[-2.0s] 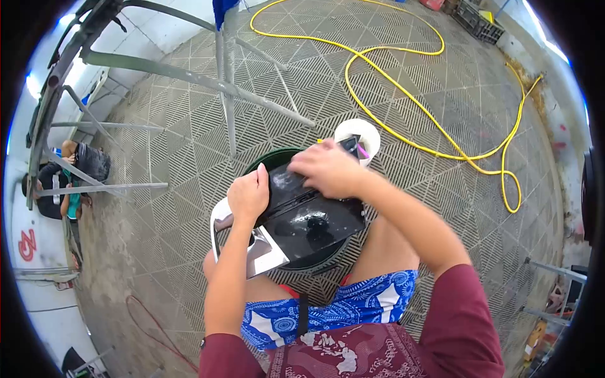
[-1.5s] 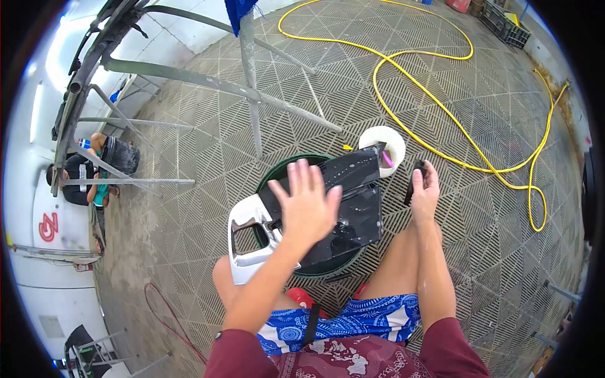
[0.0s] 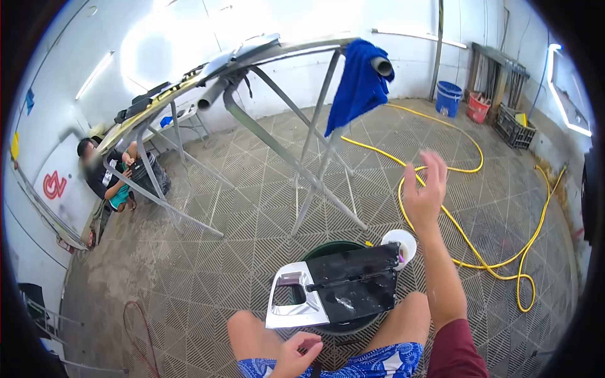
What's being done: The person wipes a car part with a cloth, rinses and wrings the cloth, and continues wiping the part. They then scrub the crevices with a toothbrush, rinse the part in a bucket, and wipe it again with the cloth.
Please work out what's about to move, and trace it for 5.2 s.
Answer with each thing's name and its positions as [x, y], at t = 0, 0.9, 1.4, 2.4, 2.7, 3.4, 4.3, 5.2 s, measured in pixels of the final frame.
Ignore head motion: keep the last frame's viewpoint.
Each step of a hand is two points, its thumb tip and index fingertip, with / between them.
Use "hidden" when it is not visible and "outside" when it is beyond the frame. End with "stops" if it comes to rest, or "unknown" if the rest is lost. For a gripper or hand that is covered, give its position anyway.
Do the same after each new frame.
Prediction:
black and chrome car trim panel: [336, 285] [336, 285] [336, 285] [337, 286] [310, 281] [328, 287] [321, 289] [319, 288]
blue cloth: [357, 85] [364, 78] [338, 74] [430, 287] [359, 282] [395, 276] [363, 278] [366, 271]
left hand: [319, 343]/[317, 337] [268, 300]/[294, 262] [273, 30]/[296, 31] [270, 278]/[265, 279] [274, 289]/[268, 293] [269, 292]/[267, 293] [274, 294]/[272, 284] [272, 295]/[271, 286]
right hand: [409, 165]/[422, 150] outside [385, 250]/[390, 240] [448, 266]/[447, 252] [314, 271]/[332, 252] [419, 255]/[423, 256] [350, 245]/[356, 244] [329, 247]/[335, 241]

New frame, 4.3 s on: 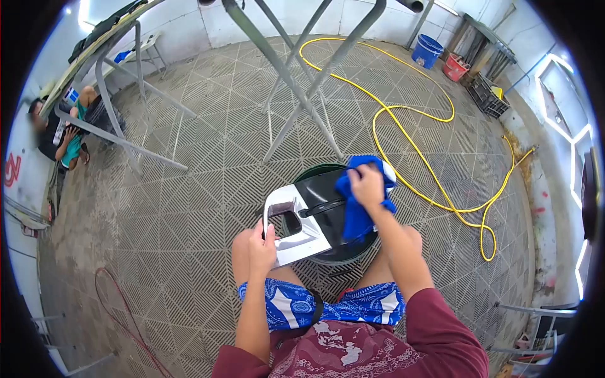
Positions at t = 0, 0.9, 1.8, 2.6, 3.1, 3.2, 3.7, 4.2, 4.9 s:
black and chrome car trim panel: [317, 215] [314, 214] [319, 215] [318, 212] [328, 212] [326, 210] [320, 208] [320, 207] [328, 208]
blue cloth: [361, 203] [365, 196] [359, 201] [366, 195] [438, 196] [418, 206] [378, 200] [393, 222] [410, 208]
right hand: [351, 167]/[355, 167] [328, 168]/[335, 162] [328, 171]/[331, 163] [358, 157]/[365, 156] [450, 172]/[447, 173] [425, 183]/[425, 180] [381, 205]/[386, 202] [367, 217]/[369, 208] [416, 191]/[421, 186]

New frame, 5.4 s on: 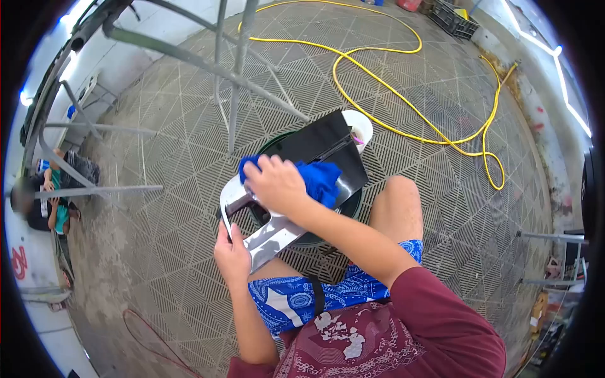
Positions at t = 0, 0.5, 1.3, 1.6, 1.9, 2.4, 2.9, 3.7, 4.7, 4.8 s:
black and chrome car trim panel: [307, 156] [301, 163] [307, 187] [302, 181] stops
blue cloth: [307, 180] [313, 183] [315, 162] [362, 131] [387, 146] [409, 212] [443, 185] [417, 187] [413, 190] [411, 190]
left hand: [235, 224]/[232, 215] [239, 225]/[234, 217] [244, 225]/[242, 220] [243, 226]/[241, 226] [239, 227]/[232, 223] [395, 217]/[394, 207] [373, 220]/[363, 192] [362, 208]/[350, 181] [377, 183]/[374, 160] [380, 192]/[377, 171]
right hand: [252, 183]/[254, 170] [259, 185]/[262, 176] [265, 159]/[271, 151] [355, 106]/[362, 103] [409, 122]/[406, 122] [416, 223]/[424, 201] [464, 189]/[462, 182] [434, 178]/[430, 174] [429, 177]/[424, 174] [426, 177]/[421, 173]

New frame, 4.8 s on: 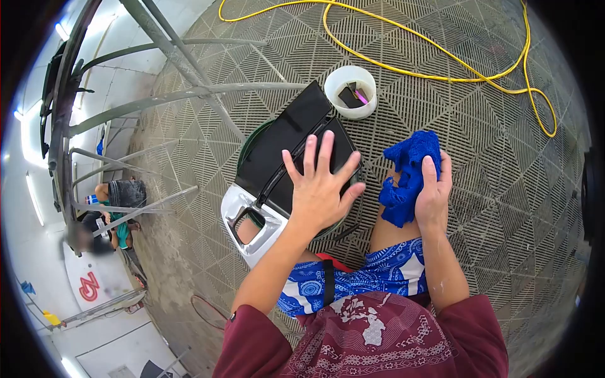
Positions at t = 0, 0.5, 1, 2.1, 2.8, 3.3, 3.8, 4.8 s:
black and chrome car trim panel: [284, 175] [292, 155] [299, 171] [282, 181] [284, 178] [286, 192] [285, 176] [281, 179]
blue cloth: [408, 175] [319, 176] [340, 155] [254, 129] [362, 91] [240, 178] [254, 237] [302, 266]
left hand: [361, 184]/[357, 155] [226, 179]/[215, 172] [210, 200]/[231, 203] [206, 204]/[228, 203] [205, 202]/[228, 201] [206, 202]/[233, 204] [208, 204]/[234, 200] [218, 196]/[235, 203]
right hand: [428, 155]/[426, 146] [284, 198]/[283, 184] [329, 128]/[348, 113] [238, 145]/[233, 131] [336, 62]/[340, 48] [224, 193]/[215, 185] [249, 250]/[243, 241] [293, 262]/[298, 226]

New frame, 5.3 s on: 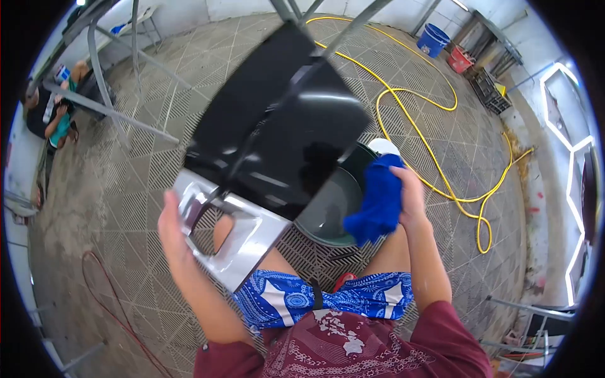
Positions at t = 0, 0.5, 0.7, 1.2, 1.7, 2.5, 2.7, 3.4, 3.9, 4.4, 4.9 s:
black and chrome car trim panel: [265, 151] [205, 178] [246, 166] hidden outside outside outside hidden hidden hidden hidden
blue cloth: [378, 200] [324, 210] [329, 206] [351, 190] [399, 154] [393, 152] [385, 162] [329, 182] [337, 198] [324, 187] [338, 180]
left hand: [168, 191]/[185, 187] [118, 252]/[132, 242] [110, 256]/[127, 249] unknown
right hand: [394, 166]/[386, 161] [316, 191]/[319, 184] [323, 186]/[328, 181] [386, 134]/[386, 133] [386, 139]/[389, 154] [391, 150]/[392, 158] [380, 163]/[383, 168] [322, 187]/[332, 174] [323, 182]/[326, 171] [322, 169]/[334, 167] [325, 182]/[335, 178]

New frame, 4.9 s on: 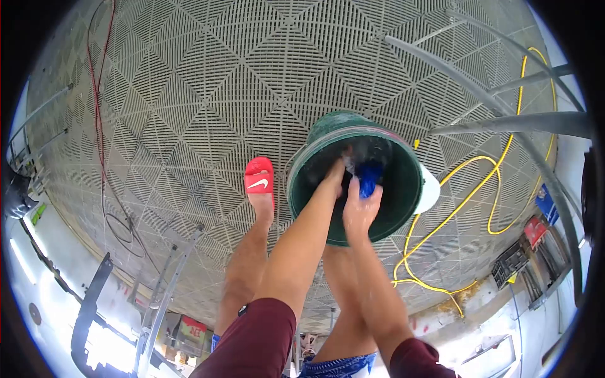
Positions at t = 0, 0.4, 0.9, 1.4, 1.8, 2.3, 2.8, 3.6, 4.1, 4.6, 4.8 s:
blue cloth: [369, 177] [356, 173] [358, 191] [359, 214] [359, 195] [351, 157] [367, 224] [369, 241] [397, 338] [374, 247] [371, 263]
left hand: [348, 146]/[352, 158] [349, 158]/[350, 169] [338, 161]/[326, 161] [341, 171]/[325, 176] [361, 161]/[369, 169] [349, 158]/[338, 148] [351, 216]/[368, 197] [373, 215]/[372, 213] [405, 353]/[410, 348] [411, 256]/[409, 250] [408, 301]/[399, 299]
right hand: [355, 177]/[366, 179] [365, 153]/[365, 166] [345, 163]/[351, 163] [360, 259]/[367, 241] [342, 189]/[359, 190] [362, 151]/[368, 156] [373, 254]/[386, 251] [398, 222]/[386, 219] [421, 261]/[407, 303] [336, 214]/[357, 239] [413, 235]/[374, 229]

